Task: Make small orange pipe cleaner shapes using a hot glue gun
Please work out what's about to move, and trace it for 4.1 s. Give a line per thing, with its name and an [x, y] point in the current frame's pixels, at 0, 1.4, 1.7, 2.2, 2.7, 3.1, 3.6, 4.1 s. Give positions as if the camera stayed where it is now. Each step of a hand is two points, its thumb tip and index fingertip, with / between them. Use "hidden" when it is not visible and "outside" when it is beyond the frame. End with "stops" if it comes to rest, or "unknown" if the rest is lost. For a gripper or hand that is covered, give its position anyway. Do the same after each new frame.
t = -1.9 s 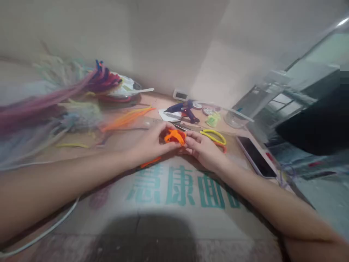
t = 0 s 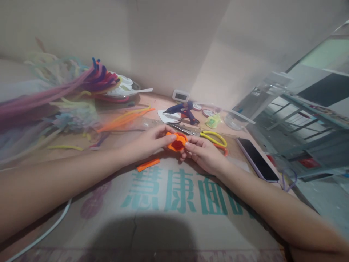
left hand: [178, 137]/[176, 138] [177, 139]/[177, 136] [178, 139]/[179, 137] [177, 138]/[178, 136] [177, 135]/[178, 131] [180, 149]/[180, 128] [180, 152]/[183, 138] [181, 147]/[182, 137]
right hand: [184, 145]/[182, 146] [182, 146]/[181, 146] [183, 146]/[181, 146] [183, 146]/[184, 147] [183, 144]/[184, 146] [179, 148]/[183, 148] [184, 141]/[184, 133] [185, 141]/[186, 135]

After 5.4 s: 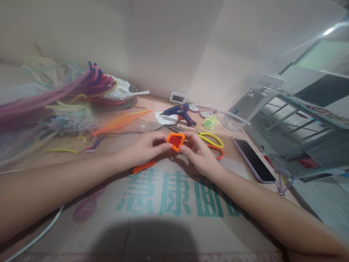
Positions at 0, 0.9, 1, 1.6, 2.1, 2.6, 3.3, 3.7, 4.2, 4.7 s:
orange and red pipe cleaner craft: [176, 141] [176, 147] [176, 149] [174, 142] [173, 140] [173, 139] [171, 142] [171, 146] [172, 145] [171, 137]
left hand: [175, 146]/[173, 150] [176, 151]/[175, 153] [176, 154]/[175, 156] [174, 146]/[173, 150] [172, 143]/[173, 147] [173, 142]/[173, 146] [172, 146]/[172, 150] [171, 150]/[163, 152] [172, 150]/[163, 153] [171, 139]/[170, 146]
right hand: [177, 146]/[179, 138] [176, 147]/[179, 142] [176, 148]/[180, 145] [180, 141]/[178, 141] [174, 146]/[174, 141] [175, 146]/[177, 141] [173, 144]/[175, 141] [173, 142]/[174, 144] [177, 136]/[177, 144] [174, 142]/[175, 139]

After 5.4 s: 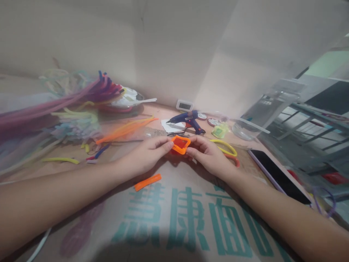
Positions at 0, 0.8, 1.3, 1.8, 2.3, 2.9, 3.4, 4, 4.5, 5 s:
left hand: [178, 144]/[179, 153] [176, 143]/[175, 140] [180, 148]/[182, 148] [176, 141]/[175, 146] [173, 138]/[174, 141] [176, 138]/[177, 142] [174, 138]/[176, 141] [175, 138]/[176, 141] [174, 138]/[175, 142] [175, 141]/[177, 143]
right hand: [183, 149]/[184, 147] [183, 152]/[184, 147] [183, 147]/[186, 145] [183, 148]/[188, 148] [190, 143]/[193, 146] [190, 149]/[194, 147] [194, 153]/[202, 149] [193, 153]/[199, 149] [190, 142]/[200, 150] [184, 148]/[186, 145]

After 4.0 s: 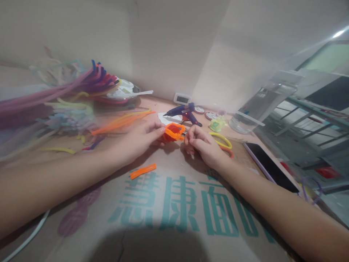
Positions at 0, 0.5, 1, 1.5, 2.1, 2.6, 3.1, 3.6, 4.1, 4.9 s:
orange and red pipe cleaner craft: [174, 132] [175, 133] [176, 135] [175, 136] [175, 136] [175, 136] [175, 135] [175, 138] stops
left hand: [170, 129]/[172, 133] [169, 130]/[170, 133] [170, 132]/[172, 135] [175, 139]/[176, 145] [171, 137]/[173, 144] [170, 132]/[173, 140] [171, 134]/[169, 133] [175, 144]/[174, 140] [170, 138]/[169, 143] [166, 129]/[164, 139]
right hand: [187, 144]/[194, 140] [185, 133]/[195, 142] [179, 139]/[181, 136] [178, 141]/[181, 141] [178, 142]/[181, 143] [180, 140]/[182, 142] [180, 139]/[184, 142] [176, 146]/[182, 149] stops

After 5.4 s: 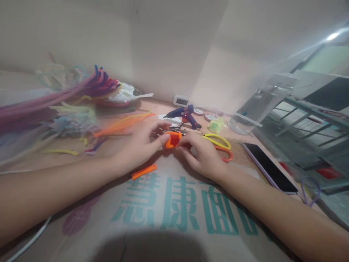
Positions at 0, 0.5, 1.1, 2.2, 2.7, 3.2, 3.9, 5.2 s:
orange and red pipe cleaner craft: [173, 139] [175, 145] [175, 150] [177, 142] [177, 133] [173, 137] stops
short orange pipe cleaner strip: [144, 172] [144, 172] [144, 172] [144, 172] [166, 157] [177, 153] [178, 147] [179, 143]
left hand: [170, 135]/[171, 129] [175, 145]/[177, 148] [174, 142]/[176, 141] [161, 169]/[152, 169] [162, 160]/[156, 161] [176, 156]/[174, 156] [173, 147]/[173, 156] [173, 147]/[170, 158]
right hand: [181, 147]/[180, 149] [182, 144]/[181, 147] [182, 146]/[174, 143] [184, 135]/[181, 137] [181, 139]/[184, 138] [183, 136]/[183, 137] [182, 138]/[185, 146] [182, 142]/[179, 140]

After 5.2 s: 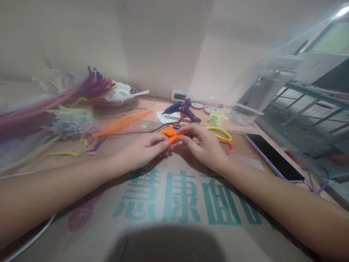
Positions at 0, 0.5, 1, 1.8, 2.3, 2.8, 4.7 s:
orange and red pipe cleaner craft: [170, 133] [170, 133] [169, 135] [170, 139] [167, 140] [170, 138] hidden
short orange pipe cleaner strip: [176, 138] [178, 140] [181, 136] [181, 134] [179, 136] [179, 134] [170, 147]
left hand: [171, 142]/[169, 153] [173, 150]/[170, 160] [168, 138]/[167, 124] [170, 136]/[170, 130] [170, 133]/[167, 141] [171, 136]/[170, 132] unknown
right hand: [180, 136]/[176, 135] [174, 144]/[174, 147] [176, 137]/[179, 142] [176, 135]/[181, 141] [174, 139]/[178, 142] [175, 137]/[181, 141] [178, 147]/[178, 149]

